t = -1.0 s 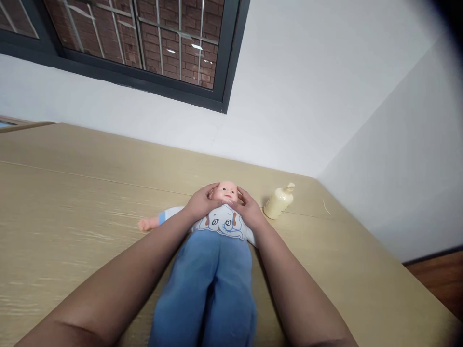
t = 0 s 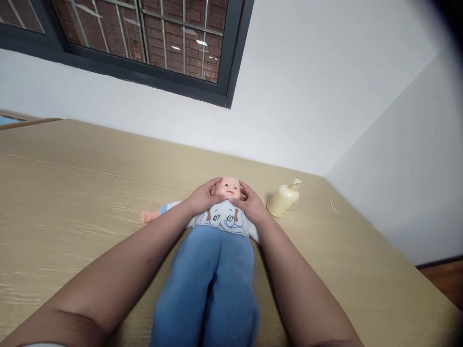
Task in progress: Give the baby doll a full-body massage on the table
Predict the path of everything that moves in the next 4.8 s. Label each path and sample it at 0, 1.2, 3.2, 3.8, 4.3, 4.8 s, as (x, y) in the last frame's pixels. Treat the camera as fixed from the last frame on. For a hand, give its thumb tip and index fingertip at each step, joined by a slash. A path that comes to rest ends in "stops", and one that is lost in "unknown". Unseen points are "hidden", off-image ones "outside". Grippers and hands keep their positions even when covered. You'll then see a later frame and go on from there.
baby doll in white top and blue trousers: (218, 244) (224, 253) (226, 259) (222, 271) stops
right hand: (229, 200)/(238, 181) (234, 197)/(237, 182) (243, 193)/(241, 182) (303, 187)/(293, 177) (301, 187)/(293, 179) (222, 212)/(222, 178)

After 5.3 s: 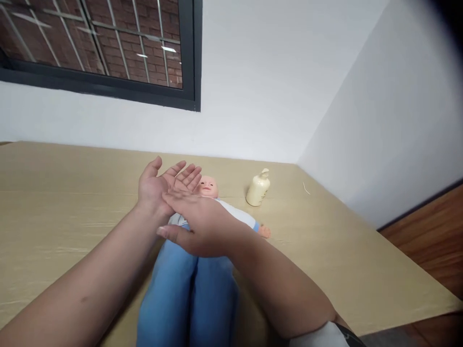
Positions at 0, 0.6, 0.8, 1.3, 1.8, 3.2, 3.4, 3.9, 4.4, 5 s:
baby doll in white top and blue trousers: (194, 262) (194, 262) (194, 262) (194, 262) (194, 262) (194, 262) (194, 262) (194, 262) (194, 262) (194, 242)
left hand: (161, 158)/(182, 162) (166, 160)/(181, 164) (154, 156)/(172, 158) (163, 158)/(182, 160) (145, 152)/(170, 152) (148, 150)/(180, 154) (128, 142)/(162, 146) (156, 155)/(184, 160) (137, 147)/(169, 151) (190, 171)/(196, 176)
right hand: (158, 230)/(162, 198) (158, 228)/(174, 184) (149, 241)/(162, 188) (152, 233)/(169, 180) (139, 264)/(149, 186) (144, 241)/(164, 177) (140, 254)/(155, 183) (147, 237)/(163, 179) (132, 268)/(150, 183) (194, 217)/(190, 201)

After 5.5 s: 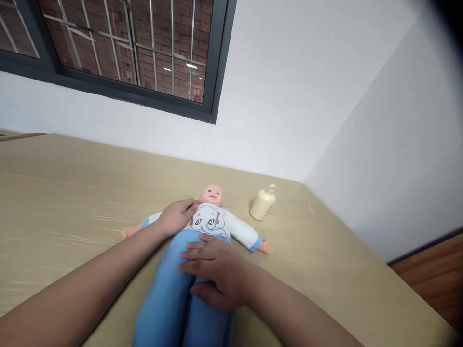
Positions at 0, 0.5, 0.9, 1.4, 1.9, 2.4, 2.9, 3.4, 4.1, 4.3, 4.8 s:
baby doll in white top and blue trousers: (197, 237) (201, 249) (217, 249) (200, 255) (201, 252) (193, 253) (205, 253) (206, 230) (202, 250) (198, 236) (207, 254)
right hand: (190, 296)/(177, 274) (217, 225)/(214, 210) (227, 218)/(221, 211) (227, 221)/(221, 211) (228, 221)/(222, 211) (195, 270)/(189, 242) (230, 217)/(224, 213) (230, 217)/(223, 212) (223, 231)/(214, 222) (194, 284)/(179, 276) (221, 230)/(215, 216)

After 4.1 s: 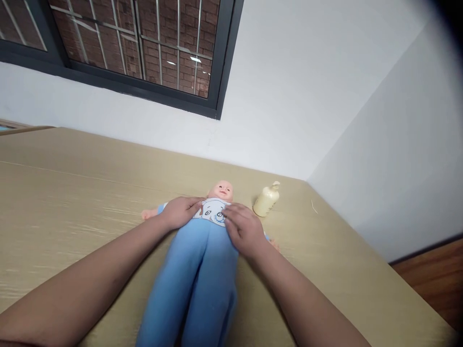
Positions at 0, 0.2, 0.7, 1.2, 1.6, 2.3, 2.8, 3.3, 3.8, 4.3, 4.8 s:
baby doll in white top and blue trousers: (207, 242) (203, 228) (212, 245) (221, 222) (213, 248) (197, 237) (214, 242) (215, 241) (213, 235) (205, 232) (206, 231)
left hand: (203, 203)/(208, 201) (206, 205)/(211, 204) (211, 208)/(215, 209) (227, 263)/(235, 258) (220, 226)/(228, 212) (213, 211)/(218, 204) (203, 211)/(210, 203) (172, 219)/(173, 205) (164, 212)/(163, 208) (157, 202)/(157, 203) (152, 202)/(157, 202)
right hand: (227, 224)/(219, 215) (201, 272)/(186, 264) (225, 223)/(220, 209) (241, 210)/(241, 221) (238, 211)/(236, 220) (201, 269)/(194, 245) (228, 224)/(228, 206) (258, 245)/(256, 232) (259, 232)/(264, 228) (263, 222)/(265, 222) (265, 216)/(263, 217)

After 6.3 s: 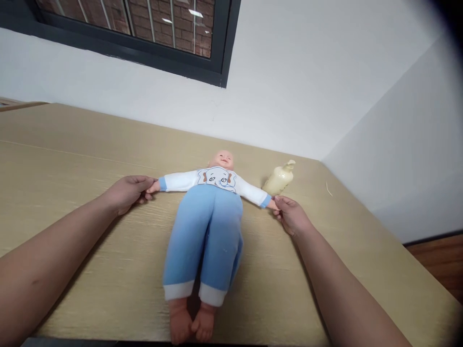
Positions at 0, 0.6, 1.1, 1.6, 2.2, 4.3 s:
left hand: (158, 182)/(160, 186) (164, 188)/(160, 188) (157, 189)/(162, 185) (160, 184)/(156, 188) (161, 190)/(159, 185) (157, 190)/(146, 198)
right hand: (273, 197)/(273, 202) (267, 205)/(272, 205) (272, 202)/(270, 201) (270, 201)/(273, 206) (270, 208)/(270, 200) (270, 209)/(273, 214)

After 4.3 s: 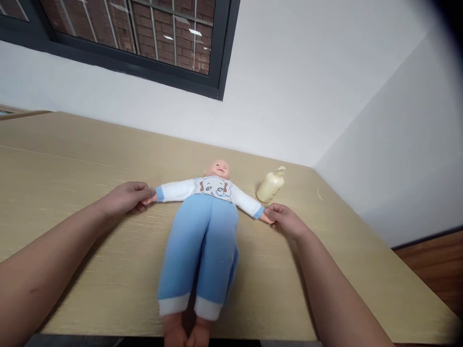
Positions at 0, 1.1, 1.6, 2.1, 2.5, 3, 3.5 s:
baby doll in white top and blue trousers: (207, 220) (200, 207) (202, 214) (211, 216) (209, 217) (207, 217) (212, 216)
left hand: (158, 193)/(147, 201) (202, 188)/(206, 183) (200, 186)/(204, 183) (174, 199)/(176, 193) (170, 197)/(167, 194) unknown
right hand: (264, 211)/(267, 216) (198, 250)/(188, 230) (209, 230)/(201, 220) (248, 213)/(251, 206) (255, 219)/(253, 213) (261, 184)/(253, 187) (231, 193)/(230, 185)

